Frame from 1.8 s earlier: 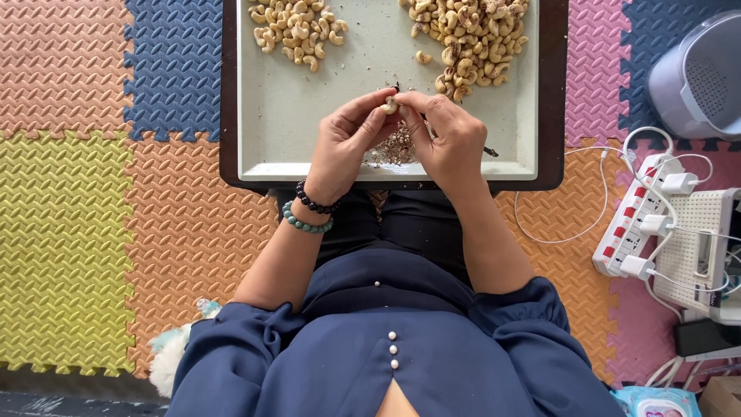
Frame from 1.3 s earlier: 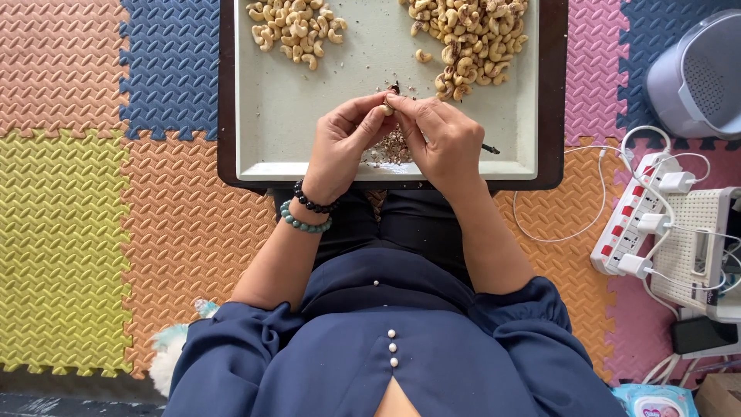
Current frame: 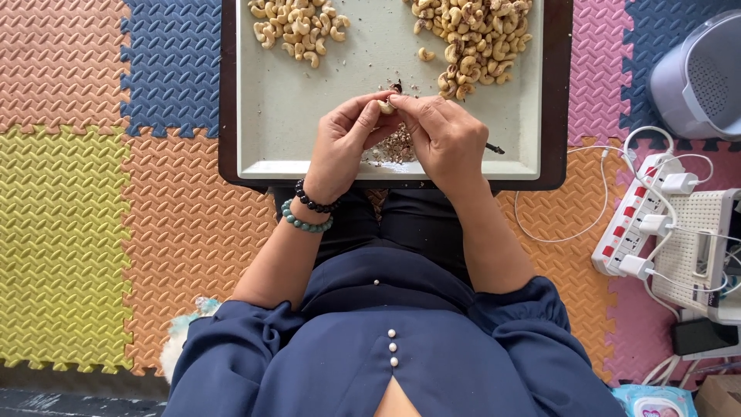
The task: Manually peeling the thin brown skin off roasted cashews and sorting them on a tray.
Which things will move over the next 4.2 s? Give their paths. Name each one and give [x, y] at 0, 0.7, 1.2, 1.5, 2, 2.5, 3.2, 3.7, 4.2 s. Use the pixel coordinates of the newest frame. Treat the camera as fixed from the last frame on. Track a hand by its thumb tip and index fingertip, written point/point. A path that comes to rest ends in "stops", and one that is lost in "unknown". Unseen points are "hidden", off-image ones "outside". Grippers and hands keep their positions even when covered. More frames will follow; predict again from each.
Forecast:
left hand: [374, 103]/[390, 92] [376, 103]/[378, 78] [380, 109]/[379, 83] [380, 110]/[378, 87] [382, 109]/[382, 87] [383, 111]/[385, 90] [378, 109]/[387, 87] [379, 112]/[383, 80] [378, 105]/[379, 90]

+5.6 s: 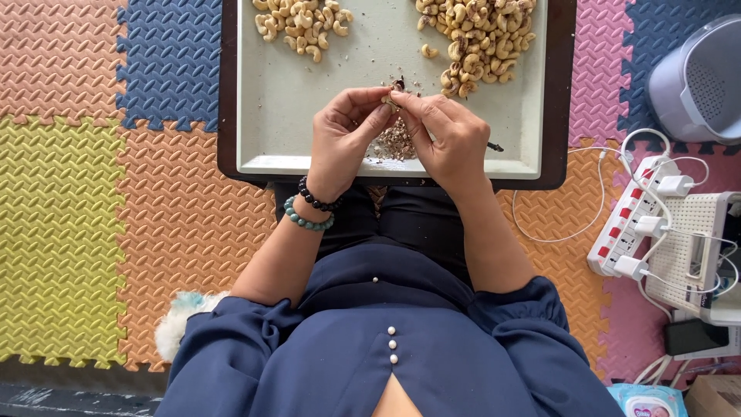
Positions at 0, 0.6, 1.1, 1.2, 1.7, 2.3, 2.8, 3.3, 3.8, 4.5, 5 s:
left hand: [386, 107]/[384, 88] [390, 109]/[387, 90] [389, 110]/[388, 90] [389, 110]/[387, 90] [388, 109]/[386, 90] [398, 121]/[392, 88] [394, 111]/[388, 85] [389, 107]/[386, 83] [385, 112]/[381, 85] stops

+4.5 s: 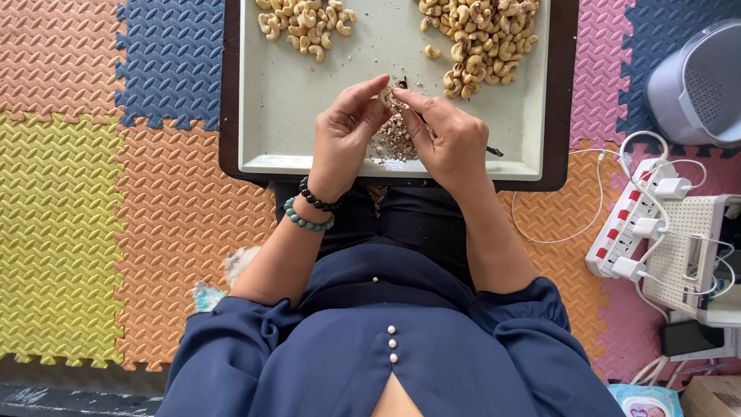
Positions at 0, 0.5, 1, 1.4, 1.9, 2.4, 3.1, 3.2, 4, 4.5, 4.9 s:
left hand: [381, 103]/[384, 77] [382, 107]/[383, 82] [386, 109]/[386, 82] [386, 110]/[388, 86] [386, 105]/[389, 92] [387, 105]/[389, 82] [390, 110]/[387, 83] [391, 113]/[385, 83] [382, 102]/[387, 94] [390, 119]/[388, 84] [392, 117]/[388, 89]

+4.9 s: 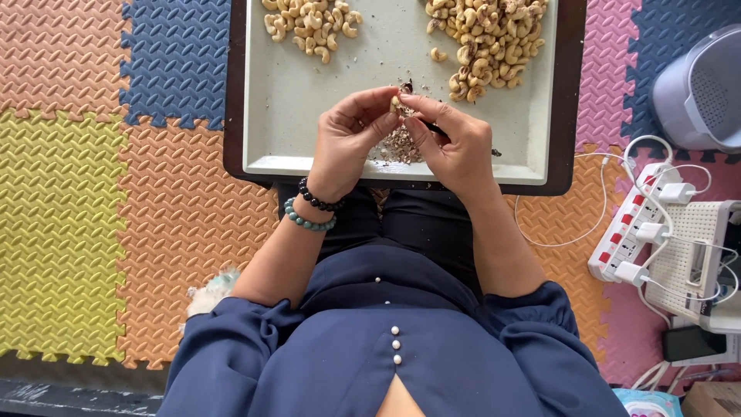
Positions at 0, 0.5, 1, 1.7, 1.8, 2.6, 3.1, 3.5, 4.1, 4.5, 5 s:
golden cashew: [438, 54] [438, 54] [438, 54] [438, 54] [438, 54] [438, 54] [432, 84] [418, 98] [412, 101] stops
small black-handled peeling knife: [435, 129] [441, 131] [446, 131] [444, 133] [445, 135] [465, 120] [470, 119] [460, 127] stops
left hand: [396, 116]/[392, 88] [400, 115]/[393, 95] [401, 116]/[390, 97] [402, 120]/[395, 100] [403, 124]/[398, 104] [427, 45]/[437, 31] [419, 85]/[430, 76] [411, 106]/[415, 85] [411, 111]/[410, 91] [411, 114]/[413, 91] [414, 115]/[417, 94]
right hand: [407, 116]/[402, 95] [407, 115]/[398, 101] [424, 110]/[409, 94] [413, 116]/[405, 101] [417, 113]/[407, 100] [433, 95]/[434, 77] [450, 105]/[452, 80] [436, 108]/[431, 93] [428, 111]/[421, 101] stops

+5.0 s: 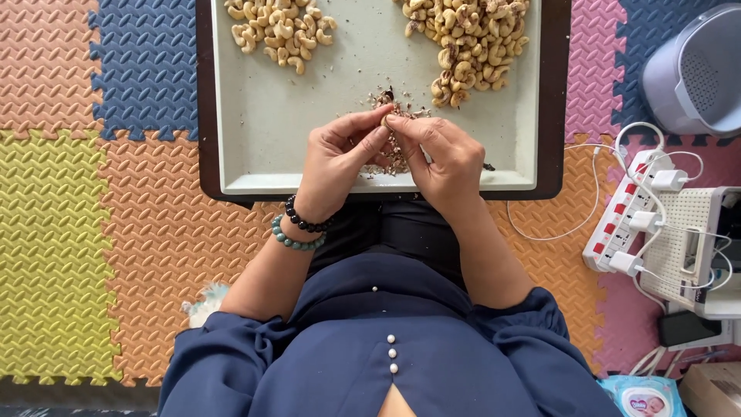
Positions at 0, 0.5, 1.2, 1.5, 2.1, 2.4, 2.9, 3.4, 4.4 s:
left hand: [385, 131]/[387, 108] [385, 130]/[386, 105] [389, 130]/[387, 106] [383, 123]/[380, 91] [384, 126]/[383, 96] [385, 128]/[387, 103] [381, 124]/[382, 92] [382, 126]/[383, 101] [385, 129]/[383, 102]
right hand: [398, 130]/[390, 119] [400, 129]/[392, 114] [398, 127]/[390, 115] [409, 119]/[398, 110] [398, 126]/[393, 108] [402, 124]/[393, 110] [401, 128]/[393, 114] stops

